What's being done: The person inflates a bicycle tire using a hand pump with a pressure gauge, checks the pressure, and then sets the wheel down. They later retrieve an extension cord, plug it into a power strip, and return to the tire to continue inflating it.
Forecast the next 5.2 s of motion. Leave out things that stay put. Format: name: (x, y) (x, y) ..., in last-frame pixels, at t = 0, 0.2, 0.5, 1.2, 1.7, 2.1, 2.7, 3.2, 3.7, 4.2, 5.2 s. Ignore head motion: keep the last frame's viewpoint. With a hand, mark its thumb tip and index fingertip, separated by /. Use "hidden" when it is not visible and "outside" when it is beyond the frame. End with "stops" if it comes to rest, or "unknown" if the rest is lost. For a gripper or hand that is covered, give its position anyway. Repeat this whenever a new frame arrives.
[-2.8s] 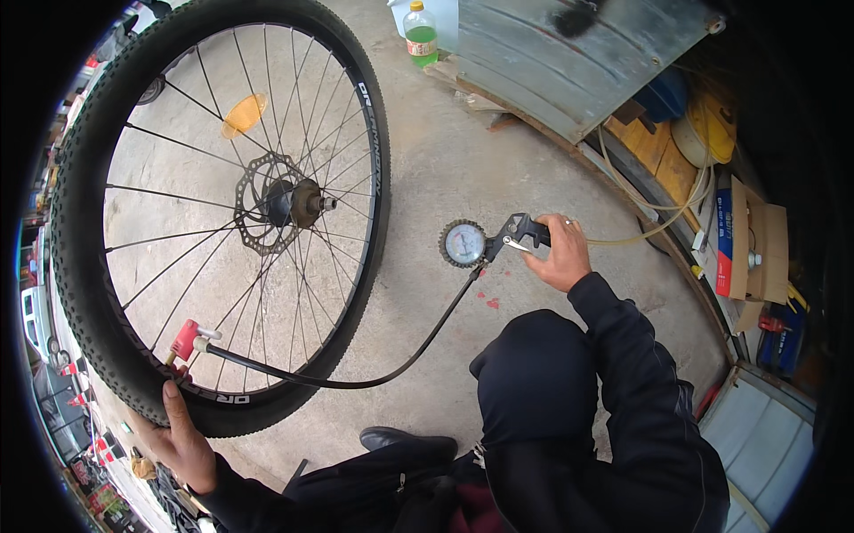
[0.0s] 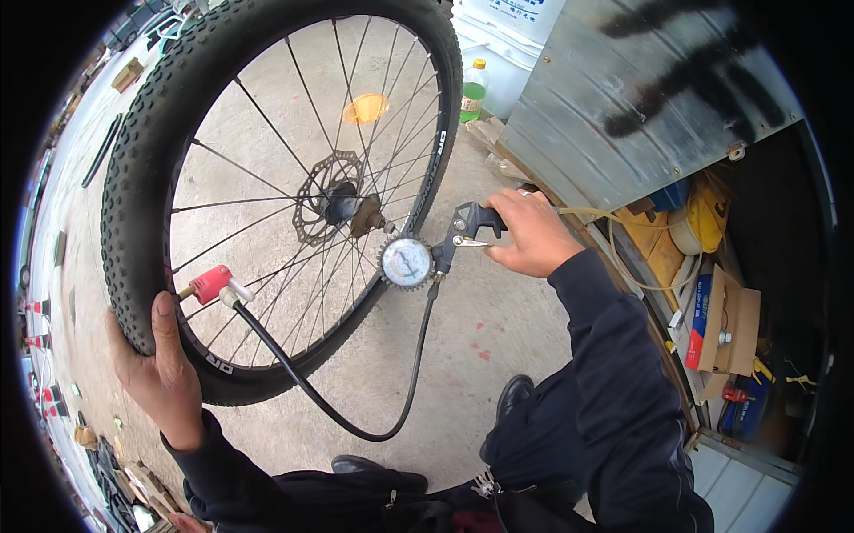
black bicycle wheel with knobby tire: (314, 203) (308, 204) (298, 202) (308, 203) (308, 206) (295, 205) (288, 203) (284, 211) (276, 292) (263, 361) (255, 382)
tire inflator with pressure gauge, hose and red nozzle: (427, 260) (429, 257) (436, 255) (432, 254) (432, 255) (438, 252) (448, 251) (447, 248) (472, 318) (479, 385) (480, 372)
left hand: (157, 294)/(139, 289) (160, 294)/(143, 288) (170, 294)/(146, 291) (167, 295)/(149, 293) (168, 296)/(148, 294) (138, 311)/(157, 293) (114, 290)/(173, 274) (129, 315)/(201, 300) (86, 402)/(172, 404) (63, 417)/(87, 395) outside/(129, 532)
right hand: (496, 245)/(492, 213) (496, 248)/(494, 210) (498, 247)/(497, 210) (500, 242)/(497, 208) (498, 244)/(497, 208) (503, 243)/(500, 208) (509, 242)/(506, 208) (509, 244)/(508, 209) (540, 313)/(539, 279) (542, 379)/(541, 348) (547, 369)/(545, 334)

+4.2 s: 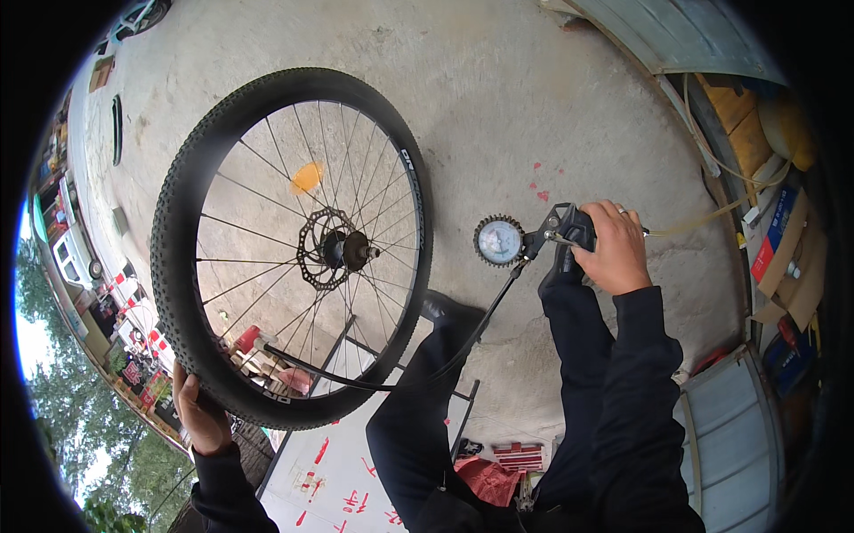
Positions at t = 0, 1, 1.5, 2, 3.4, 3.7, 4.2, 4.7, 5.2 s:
black bicycle wheel with knobby tire: (318, 249) (319, 261) (312, 247) (318, 255) (317, 269) (317, 266) (318, 265) (316, 262) (325, 266)
left hand: (185, 378)/(195, 346) (257, 436)/(243, 425) (255, 409)/(246, 396) (271, 421)/(260, 411) (281, 462)/(266, 458) (286, 455)/(269, 449) (295, 440)/(274, 428) (308, 417)/(286, 400) (334, 437)/(306, 415)
right hand: (582, 247)/(585, 214) (586, 239)/(589, 201) (586, 236)/(586, 197) (579, 235)/(579, 200) (569, 255)/(575, 220) (569, 255)/(577, 220) (569, 255)/(578, 220) (570, 248)/(578, 213) (575, 243)/(584, 205)

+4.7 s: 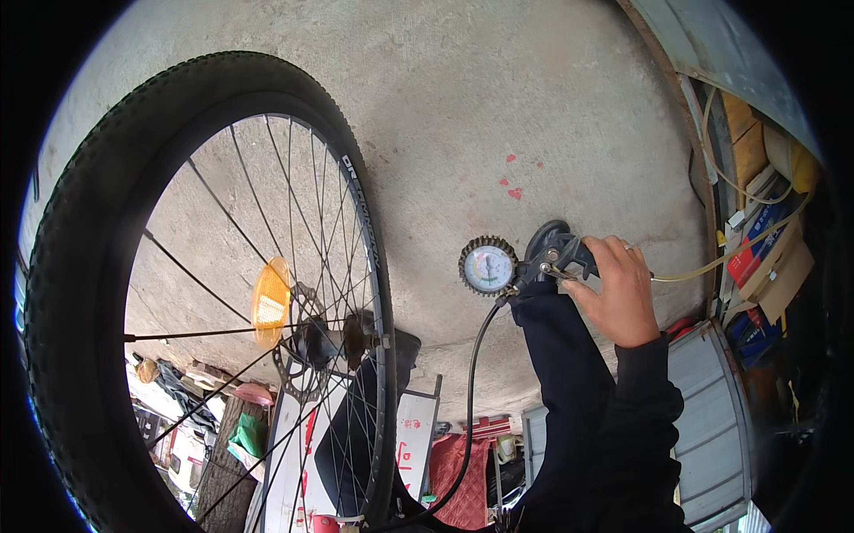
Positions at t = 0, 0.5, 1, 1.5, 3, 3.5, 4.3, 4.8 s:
black bicycle wheel with knobby tire: (267, 333) (280, 336) (272, 338) (311, 378) (324, 388) (357, 358) (405, 313) (303, 309)
tire inflator with pressure gauge, hose and red nozzle: (507, 269) (518, 260) (521, 256) (569, 249) (560, 253) (577, 249) (535, 262) (522, 250)
left hand: (331, 521)/(301, 512) outside/(330, 524) outside/(327, 520) outside outside outside outside/(350, 525) (368, 517)/(355, 495)
right hand: (577, 285)/(590, 245) (583, 278)/(597, 236) (590, 274)/(602, 231) (618, 272)/(633, 237) (605, 280)/(629, 242) (621, 273)/(641, 236) (593, 279)/(610, 236) (587, 259)/(596, 223)

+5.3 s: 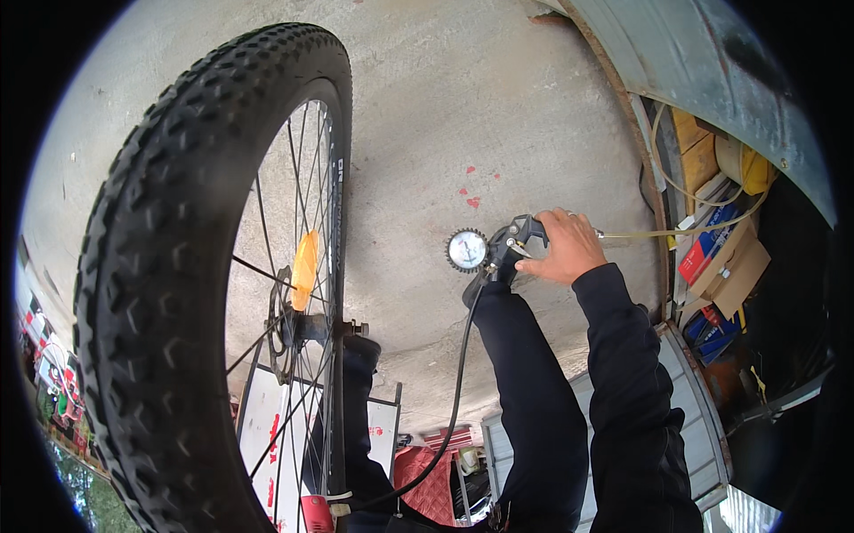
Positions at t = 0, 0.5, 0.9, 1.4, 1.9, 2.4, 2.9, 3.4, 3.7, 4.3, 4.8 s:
black bicycle wheel with knobby tire: (260, 306) (241, 323) (249, 360) (246, 397) (235, 377) (226, 386) (238, 385) (254, 399) (253, 398) (276, 382) (268, 400)
tire inflator with pressure gauge, hose and red nozzle: (480, 255) (466, 236) (461, 227) (461, 227) (461, 227) (461, 227) (445, 220) (449, 229) (452, 193) (523, 264) (549, 266)
left hand: (347, 523)/(345, 514) outside outside/(236, 527) outside/(252, 511) outside/(235, 495) outside/(228, 500) outside/(221, 489) outside/(249, 493) (263, 518)/(234, 481) (244, 477)/(222, 441) (265, 490)/(244, 464)
right hand: (524, 262)/(543, 224) (494, 233)/(508, 207) (506, 276)/(515, 256) (313, 484)/(299, 467) (299, 481)/(268, 472) (277, 460)/(256, 452) (280, 447)/(262, 432) (290, 470)/(283, 451) (333, 398)/(343, 394) (608, 428)/(599, 416) (601, 368)/(597, 361)

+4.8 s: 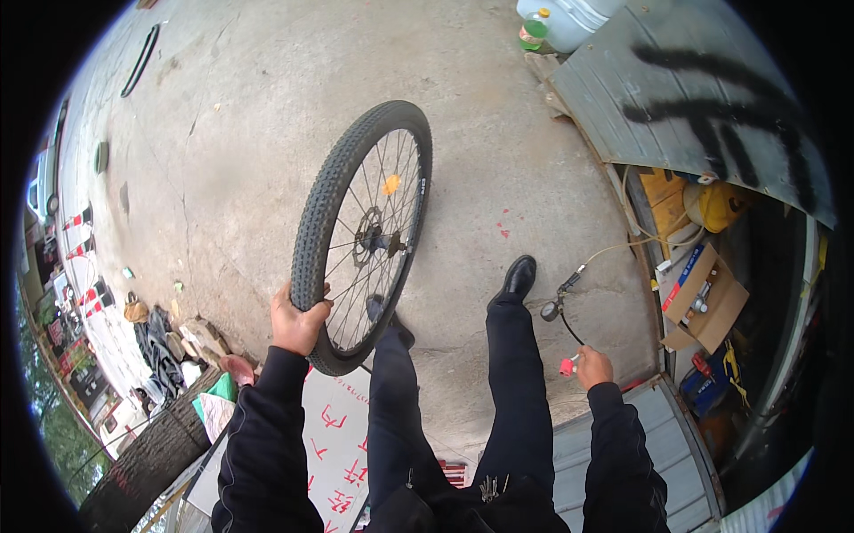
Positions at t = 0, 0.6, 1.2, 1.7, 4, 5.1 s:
black bicycle wheel with knobby tire: (370, 237) (357, 233) (366, 221) (231, 173) (192, 154) (183, 159)
tire inflator with pressure gauge, hose and red nozzle: (555, 305) (561, 313) (552, 311) (523, 293) hidden hidden
left hand: (324, 302)/(318, 287) (254, 264)/(275, 280) (300, 233)/(302, 233) (160, 216)/(169, 210) (109, 163)/(112, 173) (112, 176)/(112, 185)
right hand: (581, 356)/(579, 353) (571, 358)/(575, 364) (516, 336)/(523, 341) (355, 277)/(370, 275) (119, 140)/(122, 137) (116, 154)/(118, 150)

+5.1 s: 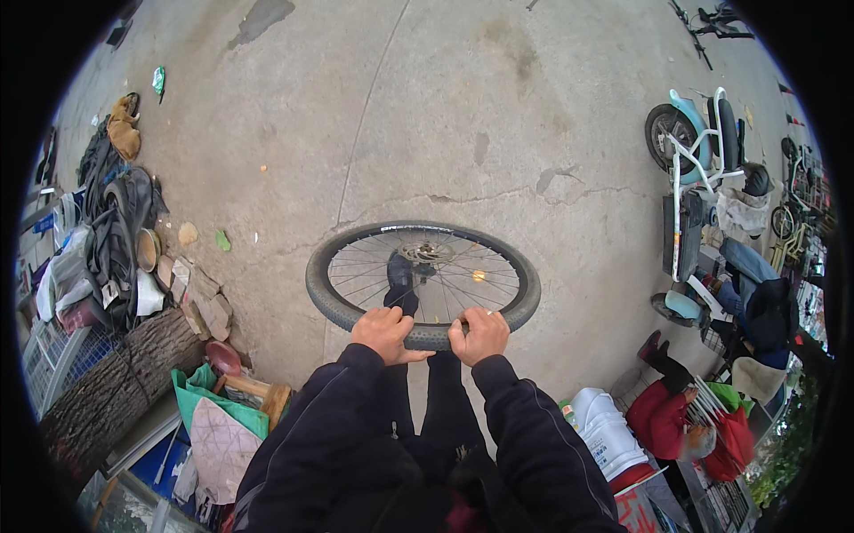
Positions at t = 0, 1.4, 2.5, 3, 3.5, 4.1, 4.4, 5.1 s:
black bicycle wheel with knobby tire: (423, 280) (372, 163) (387, 149) (387, 149) (387, 149) (387, 149) (387, 149) hidden
left hand: (429, 351)/(402, 328) (312, 103)/(292, 94) (298, 346)/(297, 337) (365, 273)/(343, 249) (436, 314)/(415, 303) (501, 207)/(498, 184) (582, 15)/(585, 6) outside
right hand: (458, 323)/(465, 321) (464, 406)/(462, 411) (480, 391)/(480, 390) (538, 433)/(534, 429) (478, 440)/(469, 441) (569, 378)/(562, 381) (638, 283)/(631, 286) (716, 101)/(711, 105)

